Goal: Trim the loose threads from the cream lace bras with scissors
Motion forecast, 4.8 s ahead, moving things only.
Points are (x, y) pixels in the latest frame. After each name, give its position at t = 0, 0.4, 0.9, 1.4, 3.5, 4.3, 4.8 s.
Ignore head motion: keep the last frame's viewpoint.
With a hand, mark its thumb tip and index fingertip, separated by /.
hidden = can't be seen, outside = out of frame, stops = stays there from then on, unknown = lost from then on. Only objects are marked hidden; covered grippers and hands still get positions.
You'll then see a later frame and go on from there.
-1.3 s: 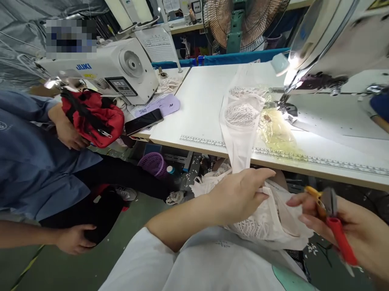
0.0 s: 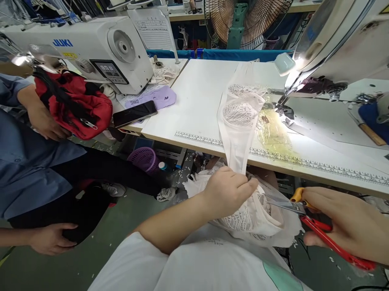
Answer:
red and yellow handled scissors: (307, 213) (306, 215) (275, 206) (269, 205) (275, 181) (257, 169) (301, 204)
cream lace bra: (255, 214) (253, 215) (234, 203) (226, 203) (225, 191) (170, 92) (170, 92)
cream lace bra: (240, 117) (240, 117) (240, 117) (240, 117) (240, 117) (222, 148) (228, 186)
left hand: (249, 186)/(256, 186) (251, 192)/(260, 190) (239, 176)/(239, 178) (229, 175)/(227, 175) (175, 119)/(182, 117) (207, 156)/(214, 127) (208, 175)/(221, 173)
right hand: (295, 229)/(314, 222) (291, 235)/(313, 225) (254, 223)/(253, 193) (252, 205)/(253, 200) (255, 176)/(254, 177) (235, 169)/(236, 171) (267, 193)/(275, 196)

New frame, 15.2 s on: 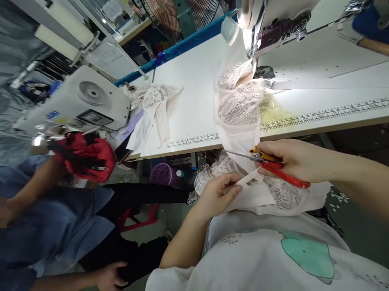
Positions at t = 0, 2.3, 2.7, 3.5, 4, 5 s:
red and yellow handled scissors: (267, 162) (270, 200) (284, 194) hidden hidden (314, 187)
cream lace bra: (270, 194) (254, 185) (252, 196) (255, 191) (257, 197) (264, 195)
left hand: (243, 188)/(244, 187) (236, 179)/(234, 189) (239, 186)/(241, 191) (232, 184)/(230, 184) (256, 186)/(255, 186) (257, 168)/(257, 151)
right hand: (257, 173)/(266, 167) (264, 220)/(274, 212) (270, 209)/(280, 202) unknown

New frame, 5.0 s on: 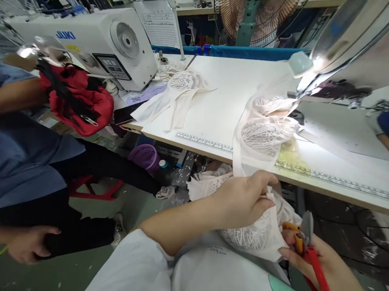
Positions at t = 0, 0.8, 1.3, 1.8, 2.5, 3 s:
red and yellow handled scissors: (306, 242) (356, 204) (355, 214) (311, 240) (298, 234) (299, 236)
cream lace bra: (258, 230) (280, 244) (269, 239) (261, 234) (251, 232) (252, 231)
left hand: (271, 202)/(276, 186) (302, 217)/(311, 174) (294, 208)/(280, 216) (282, 203)/(271, 205) (272, 199)/(265, 204) (275, 199)/(267, 204)
right hand: (280, 250)/(286, 249) (301, 206)/(313, 209) (295, 202)/(318, 208) (314, 262)/(291, 244) (286, 246)/(284, 237) (288, 247)/(291, 242)

